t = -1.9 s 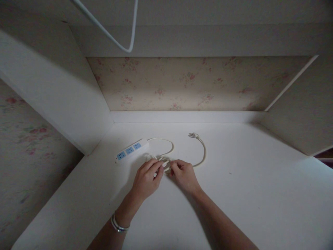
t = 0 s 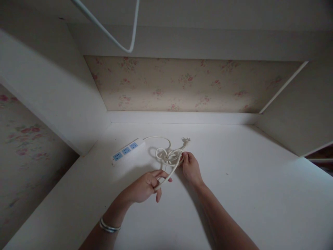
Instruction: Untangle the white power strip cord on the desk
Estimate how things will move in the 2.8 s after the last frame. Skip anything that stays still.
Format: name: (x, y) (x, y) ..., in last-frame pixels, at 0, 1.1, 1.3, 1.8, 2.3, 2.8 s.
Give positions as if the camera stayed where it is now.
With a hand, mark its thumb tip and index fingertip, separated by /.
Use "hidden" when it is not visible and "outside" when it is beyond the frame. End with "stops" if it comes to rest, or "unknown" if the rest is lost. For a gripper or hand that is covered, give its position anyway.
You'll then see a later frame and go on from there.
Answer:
left hand: (162, 189)/(161, 205) (159, 173)/(167, 169) (160, 199)/(167, 195) (155, 164)/(173, 179) (163, 178)/(171, 169) (163, 186)/(172, 178)
right hand: (184, 153)/(180, 155) (182, 151)/(177, 151) (184, 150)/(180, 152) (180, 152)/(176, 153) (176, 155)/(171, 154) (178, 152)/(177, 159)

